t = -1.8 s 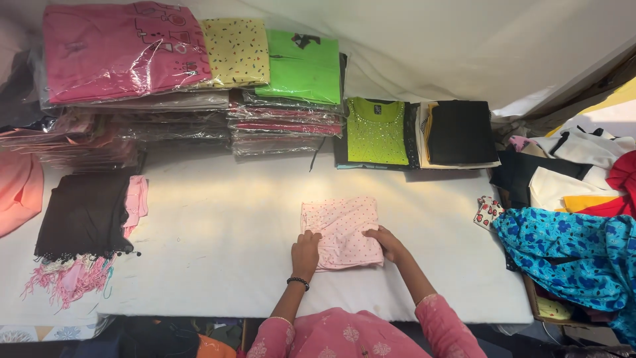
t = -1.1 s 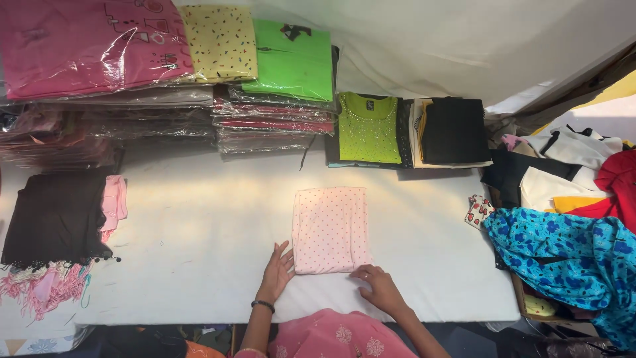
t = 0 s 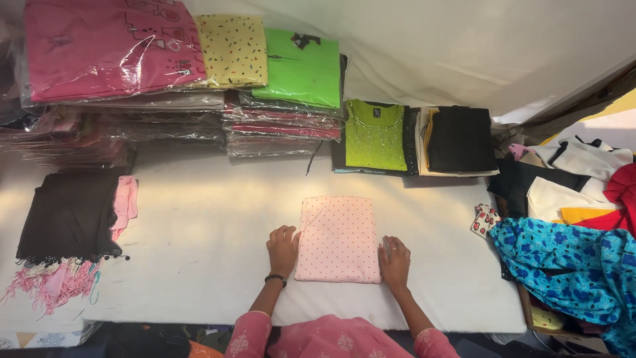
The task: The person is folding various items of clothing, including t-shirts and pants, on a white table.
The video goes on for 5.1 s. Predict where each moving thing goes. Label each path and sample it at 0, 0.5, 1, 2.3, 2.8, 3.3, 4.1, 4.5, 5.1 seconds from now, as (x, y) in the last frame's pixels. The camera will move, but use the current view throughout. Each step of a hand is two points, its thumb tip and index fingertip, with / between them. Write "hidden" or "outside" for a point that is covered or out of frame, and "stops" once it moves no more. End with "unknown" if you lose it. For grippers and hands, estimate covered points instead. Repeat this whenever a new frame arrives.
pink polka-dot garment: (337, 239) (339, 241) (345, 245) (372, 269) (398, 122) (370, 132) (388, 139) stops
blue floral pants: (568, 266) (568, 266) (568, 266) (568, 266) (568, 266) (568, 266) (588, 270) (562, 285) (435, 241)
left hand: (301, 235)/(296, 229) (306, 198)/(305, 202) (351, 237)/(349, 217) (337, 256)/(350, 252) (376, 135)/(375, 120) (353, 148)/(340, 132) unknown
right hand: (381, 244)/(386, 237) (371, 198)/(371, 210) (356, 222)/(366, 205) (396, 271)/(383, 268) (416, 133)/(419, 121) (384, 146)/(400, 126) (534, 227)/(545, 222) (511, 242)/(519, 239) (474, 239)/(477, 231)

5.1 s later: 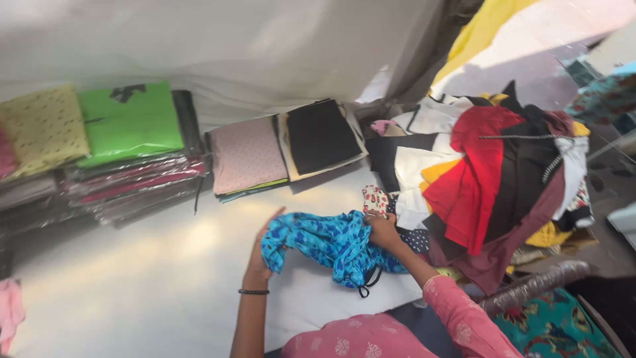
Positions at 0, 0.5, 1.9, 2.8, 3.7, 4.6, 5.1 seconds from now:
blue floral pants: (328, 244) (255, 241) (298, 282) (250, 259) (233, 202) (265, 156) (362, 165)
left hand: (275, 230)/(279, 212) outside/(94, 357) (232, 247)/(229, 249) (205, 249)/(204, 237) (222, 232)/(208, 220) (81, 272)/(79, 255) (216, 257)/(220, 240)
right hand: (364, 229)/(364, 220) (388, 230)/(374, 224) (311, 254)/(326, 247) (211, 251)/(209, 235) (126, 208)/(117, 203) (300, 110)/(281, 101) unknown

